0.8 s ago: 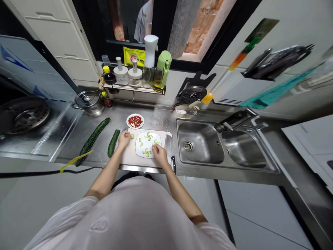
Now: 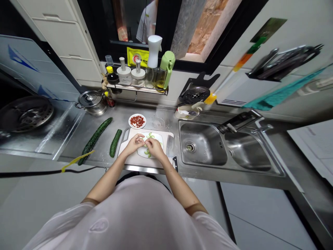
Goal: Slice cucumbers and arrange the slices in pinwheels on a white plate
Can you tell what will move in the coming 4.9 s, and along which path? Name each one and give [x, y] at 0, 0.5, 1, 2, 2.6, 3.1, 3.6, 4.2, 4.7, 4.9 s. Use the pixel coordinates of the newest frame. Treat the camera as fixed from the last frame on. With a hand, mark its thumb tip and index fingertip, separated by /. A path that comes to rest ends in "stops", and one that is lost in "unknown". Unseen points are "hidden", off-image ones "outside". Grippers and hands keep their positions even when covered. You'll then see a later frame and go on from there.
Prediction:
left hand: [146, 143]/[144, 138] [143, 139]/[149, 149] [143, 141]/[145, 144] [145, 145]/[141, 141] [145, 146]/[141, 141] [145, 146]/[140, 141] [145, 145]/[143, 140] [141, 141]/[139, 138] [140, 142]/[140, 141] [140, 142]/[141, 142]

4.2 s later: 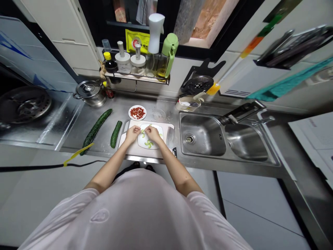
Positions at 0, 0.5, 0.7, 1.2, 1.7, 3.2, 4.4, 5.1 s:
left hand: [142, 132]/[140, 130] [141, 134]/[141, 132] [141, 134]/[141, 133] [140, 133]/[141, 133] [141, 133]/[141, 133] [142, 138]/[144, 135] [139, 135]/[142, 132] [141, 133]/[142, 131]

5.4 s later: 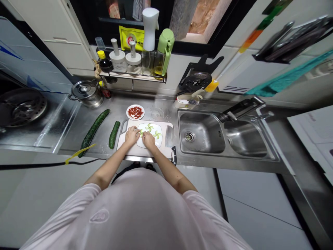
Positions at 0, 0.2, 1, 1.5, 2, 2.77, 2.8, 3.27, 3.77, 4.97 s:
small red chili piece: hidden hidden hidden hidden hidden hidden hidden [139, 112] hidden [153, 129]
left hand: [139, 133]/[140, 131] [140, 135]/[141, 132] [136, 134]/[139, 132] [130, 126]/[132, 124] [136, 118]/[136, 116] [139, 116]/[140, 117] stops
right hand: [144, 136]/[144, 135] [144, 135]/[144, 134] [156, 132]/[155, 131] [165, 140]/[164, 139] [162, 142]/[161, 141] [165, 142]/[163, 141] [165, 142]/[163, 141] [164, 143]/[162, 142] [163, 143]/[161, 142] [155, 132]/[154, 130]

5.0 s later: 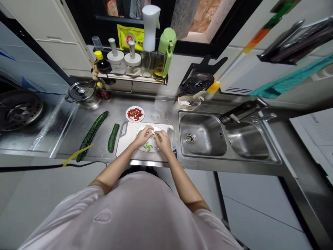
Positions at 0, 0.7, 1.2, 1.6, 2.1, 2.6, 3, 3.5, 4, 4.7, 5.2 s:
left hand: [152, 134]/[154, 130] [150, 135]/[153, 131] [146, 130]/[147, 127] [146, 132]/[148, 131] [147, 132]/[150, 131] [146, 132]/[149, 131] [146, 132]/[148, 131] [146, 132]/[149, 131] [146, 132]/[149, 131] [144, 132]/[146, 131] [134, 125]/[135, 123]
right hand: [155, 135]/[154, 134] [152, 136]/[151, 137] [155, 129]/[154, 130] [151, 130]/[151, 130] [150, 130]/[150, 130] [152, 130]/[151, 129] [151, 130]/[151, 130] [151, 130]/[151, 130] [151, 130]/[151, 130] [155, 134]/[154, 134] [157, 143]/[156, 144]

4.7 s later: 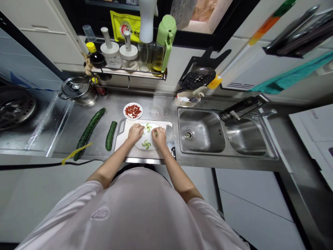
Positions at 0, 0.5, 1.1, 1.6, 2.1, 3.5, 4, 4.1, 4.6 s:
small red chili piece: hidden hidden hidden [131, 114] [145, 124] [156, 139] [156, 135] stops
left hand: [142, 129]/[145, 128] [132, 122]/[133, 120] [130, 116]/[130, 117] [132, 115]/[131, 116] [145, 125]/[144, 125] [151, 141]/[151, 137] [150, 138]/[152, 136] [150, 138]/[153, 136] [152, 138]/[155, 136]
right hand: [153, 131]/[152, 132] [156, 141]/[154, 142] [158, 143]/[156, 143] [159, 143]/[157, 144] [157, 142]/[155, 144] [157, 139]/[156, 140] [159, 135]/[158, 136] stops

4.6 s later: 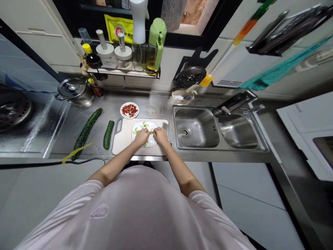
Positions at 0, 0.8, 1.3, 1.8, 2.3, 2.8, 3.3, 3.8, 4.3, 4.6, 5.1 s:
left hand: [149, 135]/[152, 133] [150, 135]/[153, 134] [150, 136]/[153, 134] [150, 136]/[152, 134] [149, 136]/[152, 134] [127, 119]/[129, 118] [129, 115]/[129, 116] [130, 116]/[129, 116] [130, 115]/[129, 116] [129, 114]/[129, 115] [130, 111]/[129, 111]
right hand: [154, 132]/[154, 132] [155, 132]/[154, 132] [155, 132]/[155, 132] [155, 132]/[155, 133] [153, 133]/[153, 134] [157, 136]/[156, 137] [158, 138]/[157, 139] [159, 139]/[158, 140] [159, 140]/[157, 141] stops

